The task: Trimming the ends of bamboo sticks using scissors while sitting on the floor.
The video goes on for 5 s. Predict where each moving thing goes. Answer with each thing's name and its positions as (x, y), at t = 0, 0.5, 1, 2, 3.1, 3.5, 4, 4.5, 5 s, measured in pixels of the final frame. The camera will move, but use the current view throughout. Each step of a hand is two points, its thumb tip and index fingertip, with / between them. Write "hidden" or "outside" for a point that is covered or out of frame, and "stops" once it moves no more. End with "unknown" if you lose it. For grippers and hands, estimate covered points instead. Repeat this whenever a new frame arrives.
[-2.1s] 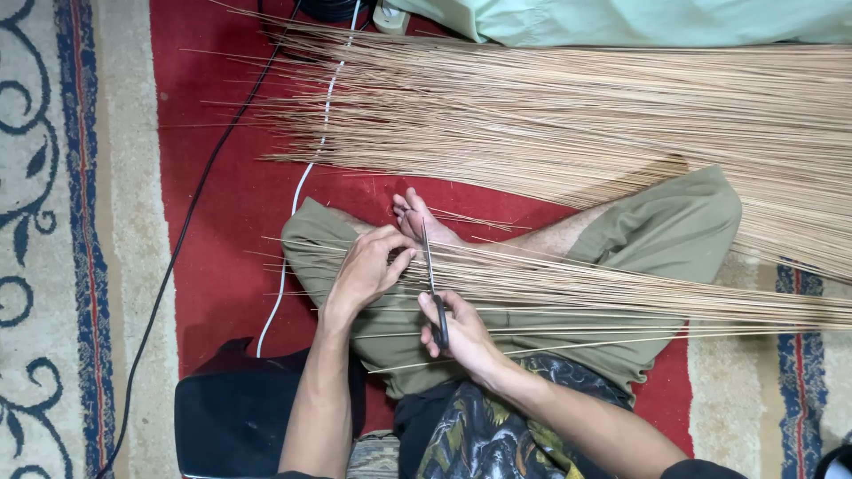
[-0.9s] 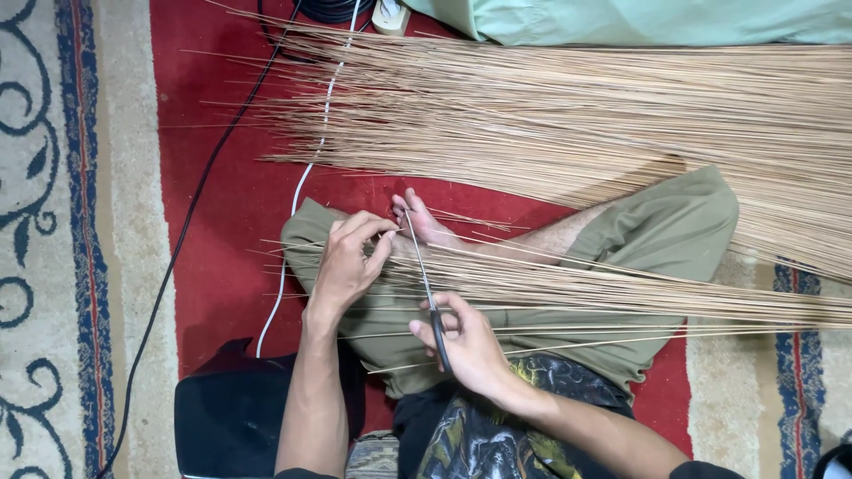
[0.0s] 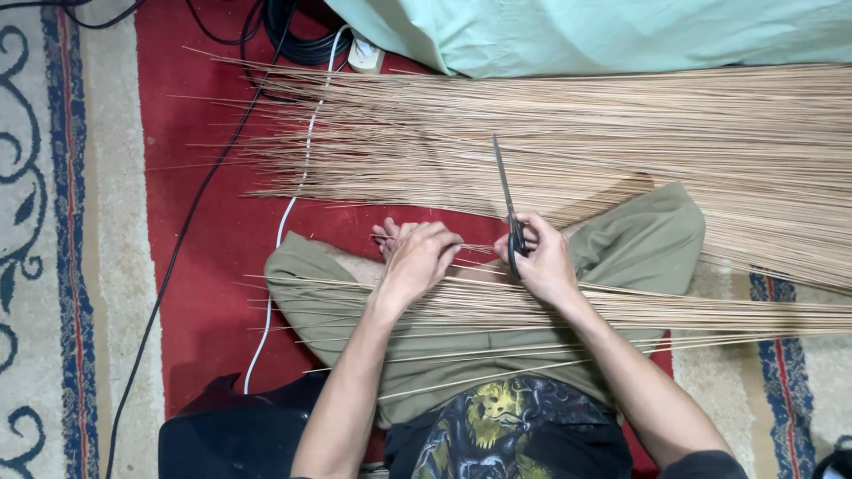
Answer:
black-handled scissors: (511, 217) (520, 210) (487, 218) (431, 324) (406, 312) (407, 309) (406, 315) (449, 274) (501, 226)
short bamboo stick offcut: (477, 246) (466, 235) (455, 240) hidden hidden hidden hidden hidden hidden
short bamboo stick offcut: hidden hidden hidden hidden hidden hidden hidden (390, 252) (474, 239)
left hand: (455, 249)/(461, 247) (429, 242)/(433, 237) (428, 243)/(431, 226) (385, 278)/(388, 268) (387, 276)/(389, 269) (384, 274)/(393, 271) (382, 270)/(390, 267) (378, 257)/(391, 252) (458, 253)/(470, 253)
right hand: (502, 252)/(508, 220) (510, 240)/(514, 213) (498, 245)/(493, 222) (424, 344)/(415, 338) (399, 319)/(394, 330) (395, 316)/(392, 326) (388, 330)/(394, 335) (418, 305)/(436, 277) (478, 253)/(490, 228)

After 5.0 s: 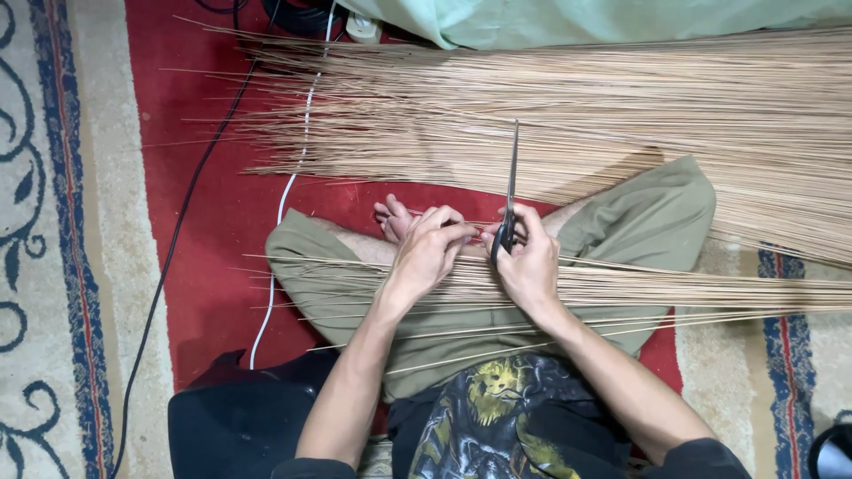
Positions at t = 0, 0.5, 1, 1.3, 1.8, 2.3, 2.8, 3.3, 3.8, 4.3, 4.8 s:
black-handled scissors: (509, 210) (500, 199) (501, 199) (468, 260) (431, 325) (422, 315) (412, 297) stops
left hand: (464, 238)/(477, 238) (473, 228)/(481, 221) (394, 239)/(403, 229) (387, 259)/(395, 250) (386, 259)/(388, 254) (388, 253)/(388, 252) (388, 256)/(393, 253) stops
right hand: (484, 238)/(498, 212) (494, 229)/(495, 203) (488, 231)/(495, 203) (449, 289)/(455, 261) (426, 350)/(420, 341) (418, 332)/(409, 334) (401, 303)/(399, 310) (401, 292)/(398, 300) (399, 296)/(397, 304) stops

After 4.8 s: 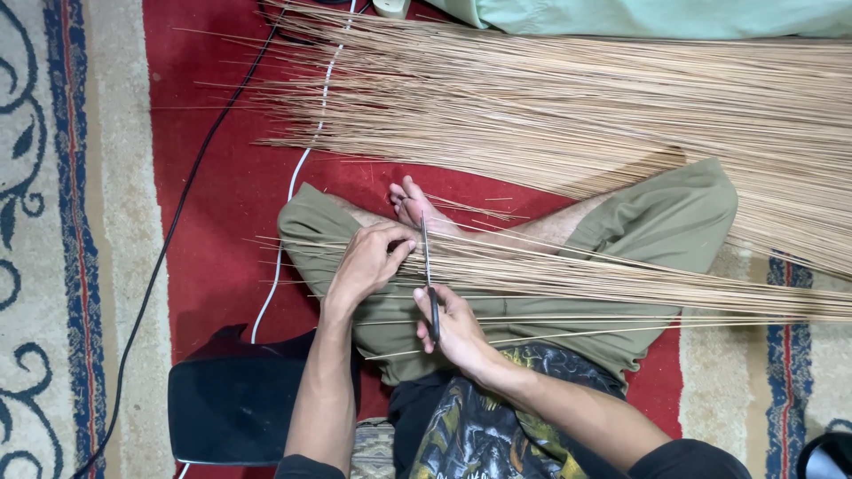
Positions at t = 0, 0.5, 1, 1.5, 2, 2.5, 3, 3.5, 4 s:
black-handled scissors: (429, 283) (430, 285) (429, 288) (457, 244) (483, 206) (498, 216) (532, 198) (530, 190) (505, 193)
short bamboo stick offcut: hidden hidden (408, 238) (412, 232) (457, 238) (477, 246) (482, 230) (483, 215) (476, 216)
left hand: (409, 246)/(416, 242) (409, 245)/(418, 242) (402, 240)/(411, 238) (405, 236)/(412, 231) (448, 251)/(455, 244) (470, 256)/(476, 249) (447, 230)/(452, 223) (452, 213)/(455, 212) (448, 213)/(449, 218)
right hand: (417, 291)/(415, 299) (416, 295)/(416, 301) (414, 298)/(416, 305) (433, 280)/(446, 251) (465, 244)/(476, 212) (485, 256)/(488, 224) (520, 232)/(524, 206) (529, 223)/(529, 199) (520, 225)/(513, 199)

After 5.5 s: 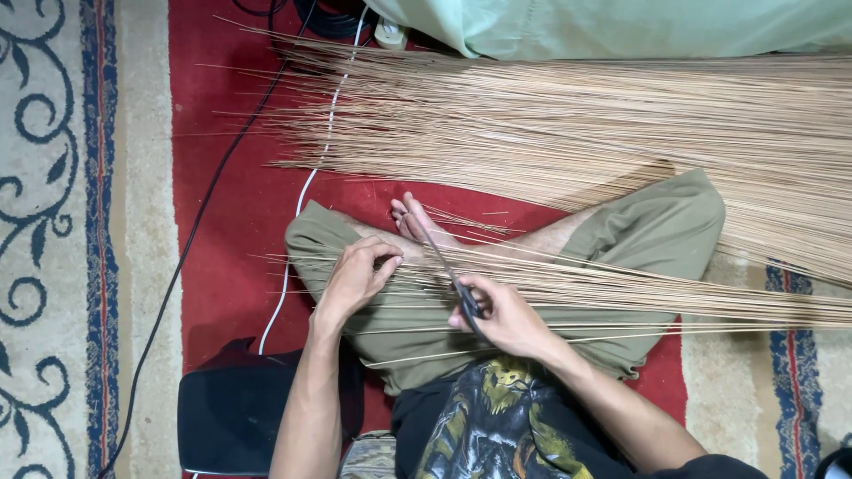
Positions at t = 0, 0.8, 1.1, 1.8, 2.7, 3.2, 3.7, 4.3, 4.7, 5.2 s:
black-handled scissors: (455, 281) (446, 328) (446, 329) (435, 321) (423, 287) (420, 285) (420, 284) (419, 289) (415, 291) (424, 265)
right hand: (453, 322)/(453, 287) (438, 362)/(439, 342) (438, 359)/(438, 343) (426, 337)/(421, 335) (413, 290)/(412, 300) (410, 285)/(408, 300) (410, 286)/(405, 302) (407, 295)/(404, 308) (401, 299)/(402, 311) (409, 292)/(415, 277)

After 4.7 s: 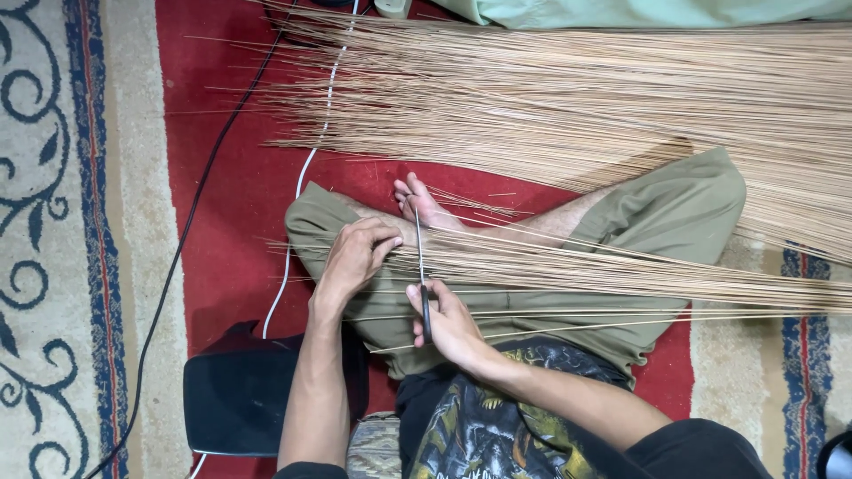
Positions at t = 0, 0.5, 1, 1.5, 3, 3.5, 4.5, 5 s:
black-handled scissors: (422, 279) (432, 253) (475, 204) (548, 190) (509, 234) (453, 312) (426, 282) (427, 277)
short bamboo stick offcut: hidden (396, 232) (455, 235) (500, 219) hidden hidden hidden hidden
left hand: (397, 241)/(408, 238) (393, 234)/(399, 229) (444, 244)/(452, 240) (470, 225)/(478, 220) (419, 240)/(422, 236) (407, 241)/(409, 233) (409, 244)/(409, 237) (409, 243)/(413, 240)
right hand: (407, 288)/(409, 299) (416, 281)/(423, 266) (459, 245)/(468, 211) (534, 228)/(541, 196) (488, 267)/(494, 232) (449, 333)/(440, 335) (417, 290)/(410, 301) (417, 281)/(411, 291)

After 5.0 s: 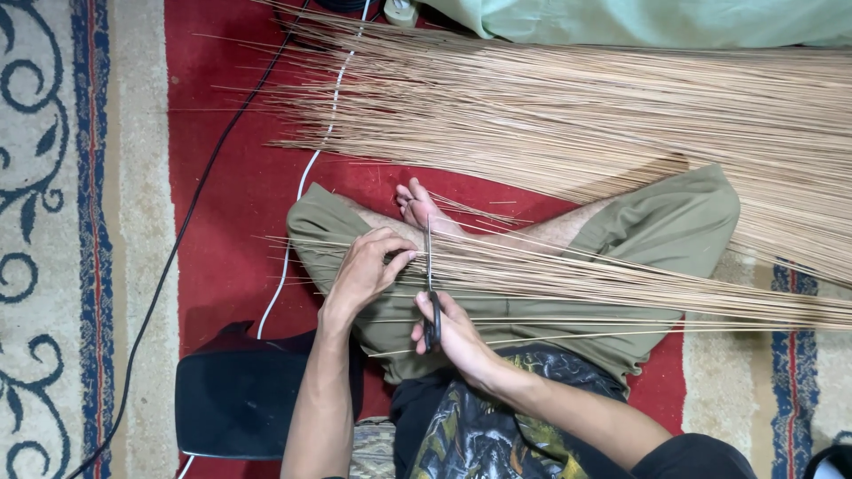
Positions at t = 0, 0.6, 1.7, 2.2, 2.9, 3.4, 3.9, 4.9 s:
black-handled scissors: (430, 289) (430, 287) (429, 292) (430, 293) (432, 287) (432, 290) (427, 292) (504, 225)
short bamboo stick offcut: hidden hidden hidden hidden hidden hidden (413, 242) (466, 245)
left hand: (413, 255)/(417, 252) (412, 255)/(418, 251) (412, 255)/(414, 247) (413, 255)/(415, 246) (413, 257)/(422, 251) (412, 253)/(424, 248) (409, 245)/(416, 241) (454, 259)/(463, 253)
right hand: (421, 293)/(413, 302) (419, 292)/(413, 303) (418, 302)/(413, 303) (417, 305)/(413, 306) (415, 292)/(415, 306) (414, 306)/(418, 313) (408, 311)/(416, 312) (478, 257)/(493, 229)

